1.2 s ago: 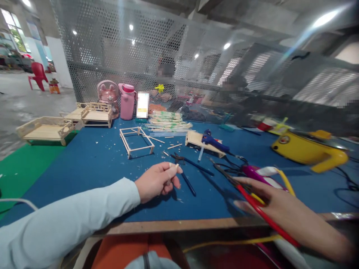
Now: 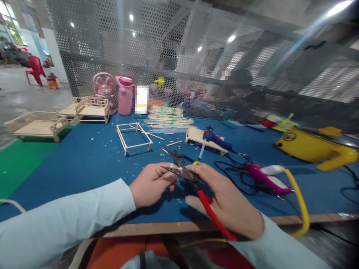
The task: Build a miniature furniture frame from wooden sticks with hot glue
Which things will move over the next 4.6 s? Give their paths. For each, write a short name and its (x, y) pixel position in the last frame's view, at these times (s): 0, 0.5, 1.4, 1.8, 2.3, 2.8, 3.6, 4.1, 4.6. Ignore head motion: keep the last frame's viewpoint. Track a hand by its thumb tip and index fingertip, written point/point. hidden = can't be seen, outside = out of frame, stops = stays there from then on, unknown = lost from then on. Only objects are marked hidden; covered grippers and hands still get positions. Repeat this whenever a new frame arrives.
red and yellow handled scissors: (198, 185) (194, 190) (195, 191) (200, 193) (203, 187) (197, 182) (204, 179) (237, 188) (206, 173)
short wooden stick: (175, 170) (170, 169) (175, 170) (190, 194) (173, 167) (176, 174) (176, 173) (177, 179) (171, 172)
left hand: (181, 172)/(179, 184) (172, 170)/(174, 182) (175, 173)/(176, 190) (186, 186)/(184, 203) (176, 169)/(181, 176) (177, 174)/(188, 180) (178, 175)/(185, 178) (177, 182)/(188, 180) (182, 184)/(177, 170)
right hand: (186, 192)/(183, 173) (193, 191)/(180, 178) (195, 194)/(181, 186) (192, 192)/(190, 195) (185, 193)/(183, 175) (180, 191)/(186, 165) (190, 183)/(193, 175) (238, 191)/(235, 188) (206, 175)/(195, 165)

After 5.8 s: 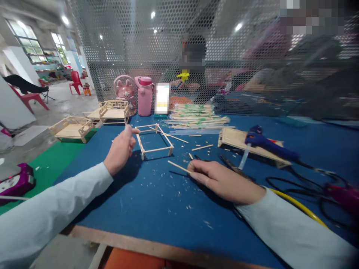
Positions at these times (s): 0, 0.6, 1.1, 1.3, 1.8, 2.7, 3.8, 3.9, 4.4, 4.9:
short wooden stick: (179, 167) (170, 137) (193, 147) (192, 149) (180, 149) (182, 152) (176, 152) (177, 150) (178, 149) (193, 150)
rectangular wooden stick frame: (154, 140) (154, 140) (179, 141) (181, 142) (180, 142) (180, 144) (178, 141) (178, 142) (179, 140) (175, 134)
left hand: (137, 126)/(142, 134) (147, 154)/(143, 140) (167, 145)/(160, 141) (164, 145)/(158, 140) (165, 148)/(159, 138) (166, 149)/(156, 139) (157, 138)/(155, 135) (159, 141)/(156, 135) (166, 150)/(156, 135) (164, 154)/(159, 139)
right hand: (188, 171)/(195, 179) (174, 149)/(176, 152) (198, 152)/(199, 157) (202, 153)/(198, 156) (197, 149)/(193, 149) (201, 144)/(202, 144) (188, 151)/(184, 151) (188, 149)/(186, 151) (189, 149)/(187, 150) (195, 147)/(194, 148)

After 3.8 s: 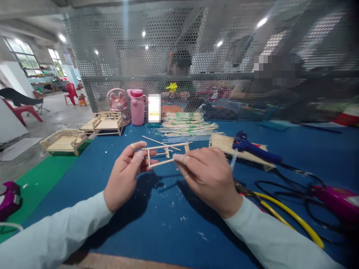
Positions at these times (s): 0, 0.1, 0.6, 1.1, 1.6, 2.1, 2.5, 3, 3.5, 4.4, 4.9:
short wooden stick: (167, 161) (168, 159) (169, 158) (183, 159) (185, 147) (171, 153) (185, 145) (166, 158) (175, 149) (171, 166) (178, 150)
rectangular wooden stick frame: (167, 152) (167, 152) (167, 151) (162, 145) (153, 151) (150, 149) stops
left hand: (147, 149)/(146, 146) (149, 151)/(147, 146) (156, 160)/(147, 146) (155, 165)/(150, 149) (143, 168)/(141, 148) (173, 162)/(172, 160) (212, 261)/(222, 251) (177, 162)/(179, 166) (177, 169)/(174, 183) (162, 159)/(160, 161) (132, 138)/(133, 144)
right hand: (178, 160)/(174, 161) (178, 158)/(176, 160) (179, 158)/(177, 159) (184, 156)/(183, 157) (181, 158)/(183, 158) (174, 167)/(172, 159) (186, 154)/(186, 145) (177, 166)/(174, 151) (187, 156)/(185, 145) (175, 169)/(170, 172) (181, 160)/(179, 163)

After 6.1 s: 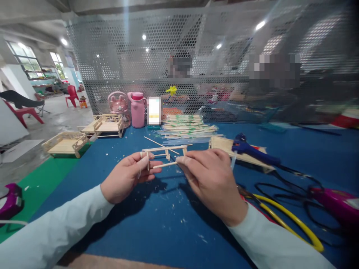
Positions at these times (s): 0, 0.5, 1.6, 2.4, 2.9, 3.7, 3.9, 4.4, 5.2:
left hand: (153, 156)/(154, 158) (157, 159)/(156, 159) (157, 159)/(154, 161) (152, 152)/(155, 159) (155, 153)/(156, 159) (159, 164)/(157, 161) (157, 163)/(156, 162) (159, 165)/(156, 163) (157, 161)/(155, 158)
right hand: (183, 162)/(177, 161) (180, 161)/(174, 161) (184, 163)/(190, 154) (180, 162)/(175, 162) (178, 160)/(176, 158) (177, 162)/(174, 163) (185, 163)/(182, 151) (185, 159)/(191, 150) (182, 160)/(190, 147)

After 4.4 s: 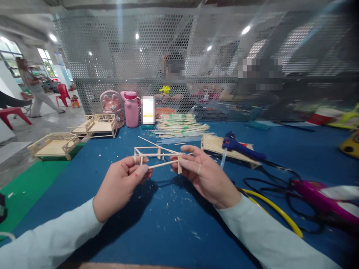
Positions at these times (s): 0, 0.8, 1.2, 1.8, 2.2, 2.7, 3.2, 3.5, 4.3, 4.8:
short wooden stick: (163, 164) (162, 160) (163, 164) (161, 161) (159, 160) (159, 162) (161, 162) (162, 162) (160, 160) (155, 169)
rectangular wooden stick frame: (159, 155) (158, 152) (160, 154) (159, 153) (160, 153) (160, 155) (161, 154) (163, 154) (157, 147) (154, 153)
left hand: (153, 165)/(150, 163) (151, 160)/(149, 157) (151, 161)/(151, 160) (153, 165)/(151, 155) (150, 162)/(150, 153) (152, 163)/(150, 156) (149, 159)/(150, 157) (149, 162)/(147, 157) (147, 164)/(142, 155) (146, 169)/(145, 161)
right hand: (178, 158)/(184, 149) (175, 159)/(183, 145) (174, 160)/(180, 147) (173, 155)/(180, 140) (171, 157)/(177, 143) (169, 161)/(174, 146) (171, 161)/(176, 145) (172, 161)/(177, 144) (170, 158)/(174, 143) (161, 174)/(157, 171)

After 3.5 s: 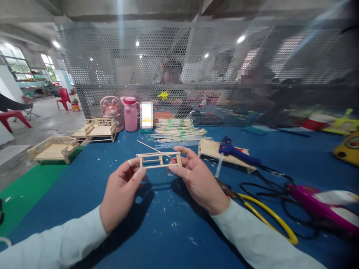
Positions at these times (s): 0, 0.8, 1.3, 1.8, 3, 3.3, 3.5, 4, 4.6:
red and yellow handled scissors: (234, 195) (234, 195) (234, 195) (234, 195) (231, 196) (248, 203) (229, 207) (186, 205) (188, 212)
short wooden stick: (159, 166) (157, 164) (152, 173) (155, 185) (168, 184) (169, 183) (168, 182) (167, 182) (169, 188)
rectangular wooden stick frame: (159, 158) (154, 151) (152, 157) (149, 160) stops
left hand: (146, 166)/(145, 161) (145, 168)/(140, 159) (144, 173)/(142, 165) (139, 178)/(136, 156) (176, 185)/(176, 189) (175, 182)/(177, 191) (175, 181)/(177, 188) (170, 184)/(170, 195) (167, 194)/(172, 208)
right hand: (169, 165)/(174, 149) (167, 162)/(171, 147) (159, 178)/(155, 175) (164, 182)/(160, 188) (241, 207)/(230, 187) (238, 211)/(227, 196) (209, 204)/(201, 178) (175, 219)/(177, 193) (173, 224)/(175, 190)

